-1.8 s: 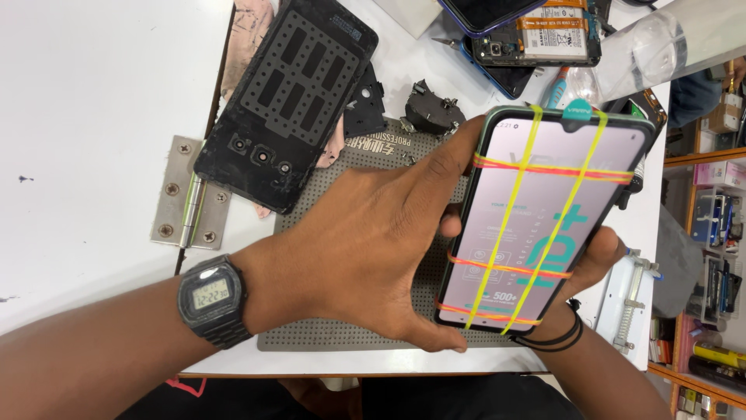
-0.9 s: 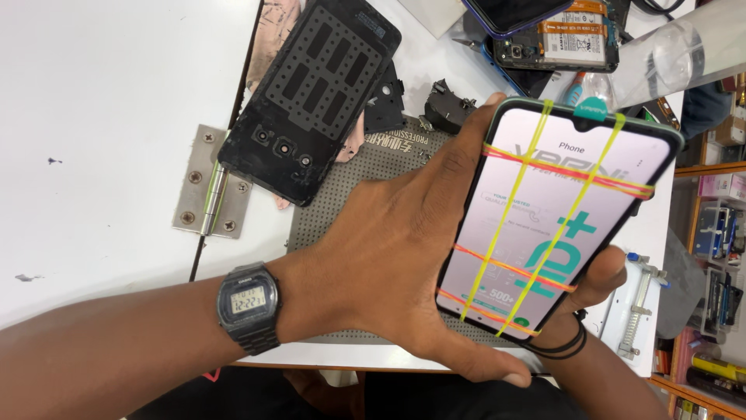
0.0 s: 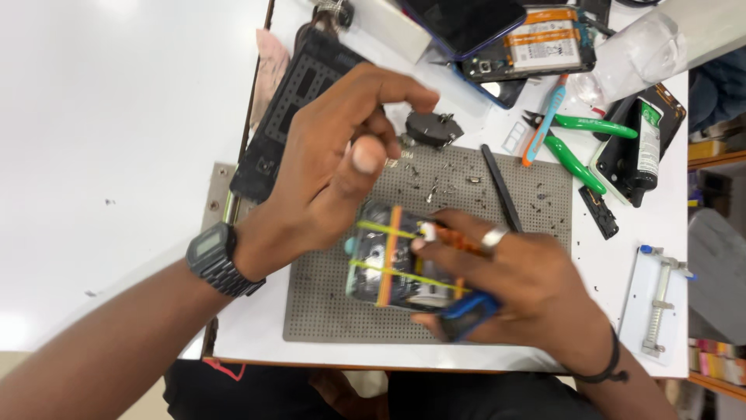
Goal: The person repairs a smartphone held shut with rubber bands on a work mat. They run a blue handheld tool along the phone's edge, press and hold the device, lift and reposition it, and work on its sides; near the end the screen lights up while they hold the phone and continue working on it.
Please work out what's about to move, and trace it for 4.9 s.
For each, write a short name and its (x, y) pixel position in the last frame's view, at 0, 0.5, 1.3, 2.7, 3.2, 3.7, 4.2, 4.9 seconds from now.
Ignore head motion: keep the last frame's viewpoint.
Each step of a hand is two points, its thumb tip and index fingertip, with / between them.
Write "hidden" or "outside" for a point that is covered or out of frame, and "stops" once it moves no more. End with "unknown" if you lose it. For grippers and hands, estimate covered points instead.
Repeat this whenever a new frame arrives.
smartphone wrapped in rubber bands: (414, 259) (396, 262) (424, 267) (436, 267) stops
blue screwdriver: (469, 315) (432, 298) (454, 267) (460, 240) (461, 239) (462, 233) (558, 180) (559, 159)
left hand: (366, 165)/(423, 103) (446, 239)/(442, 176) (445, 19)/(425, 10) (364, 53)/(353, 36) (381, 31)/(360, 16) (406, 53)/(363, 15) (499, 124)/(494, 104) (447, 153)/(450, 137)
right hand: (425, 323)/(428, 247) (423, 299)/(416, 249) (433, 275)/(438, 223) (445, 248)/(450, 208) (444, 252)/(451, 209) (445, 243)/(453, 203) (540, 179)/(521, 149) (548, 166)/(554, 136)

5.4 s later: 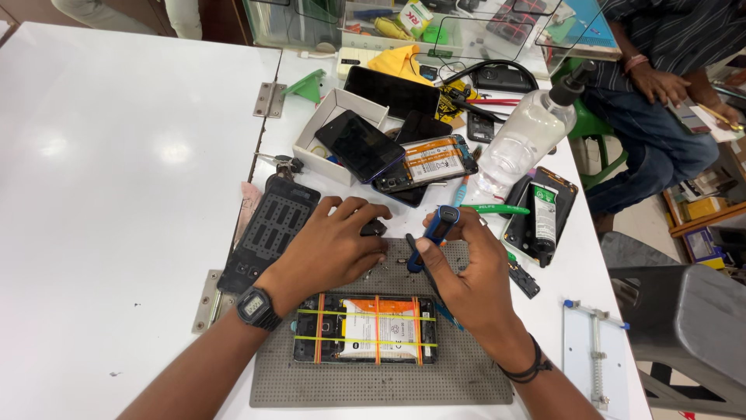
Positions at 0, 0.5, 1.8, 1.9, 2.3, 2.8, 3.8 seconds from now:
left hand: (380, 262)/(379, 252) (372, 247)/(375, 243) (376, 258)/(369, 254) (375, 255)/(368, 251) (350, 244)/(352, 243) (359, 265)/(363, 262) (362, 270)/(363, 269)
right hand: (418, 242)/(432, 224) (418, 243)/(431, 224) (414, 245)/(453, 184) stops

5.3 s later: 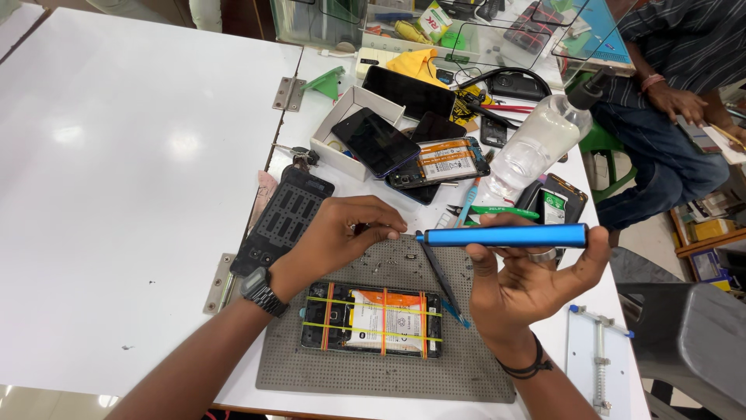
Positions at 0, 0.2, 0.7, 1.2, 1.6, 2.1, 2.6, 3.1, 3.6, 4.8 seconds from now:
blue screwdriver: (501, 237) (495, 236) (489, 236) (472, 236) (456, 250) (453, 235) (348, 245) (359, 266) (340, 299) (335, 312)
left hand: (395, 236)/(404, 228) (397, 243)/(408, 232) (399, 245)/(409, 218) (392, 249)/(412, 226) (386, 277)/(402, 254) (372, 279)/(387, 257) (322, 295)/(325, 266) (336, 304)/(334, 272) (329, 332)/(324, 301) (330, 347)/(328, 304)
right hand: (473, 242)/(588, 232) (466, 244)/(576, 232) (459, 245)/(564, 225) (446, 250)/(528, 216) (441, 261)/(503, 220) (436, 246)/(508, 207) (345, 263)/(377, 201) (353, 287)/(385, 229) (339, 326)/(349, 269) (333, 350)/(339, 290)

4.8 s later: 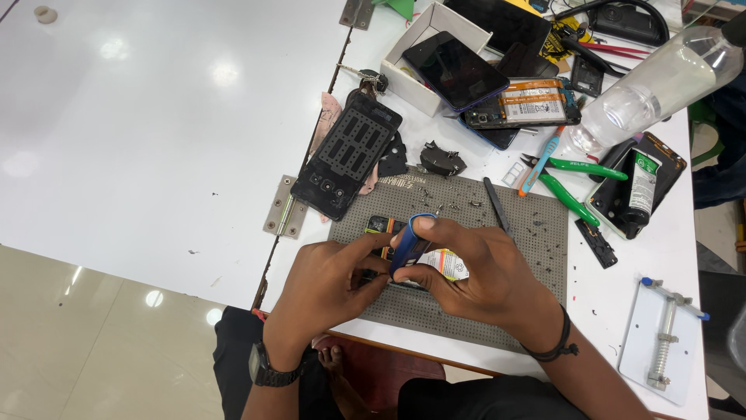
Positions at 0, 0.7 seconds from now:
left hand: (387, 281)/(391, 238) (400, 307)/(398, 241)

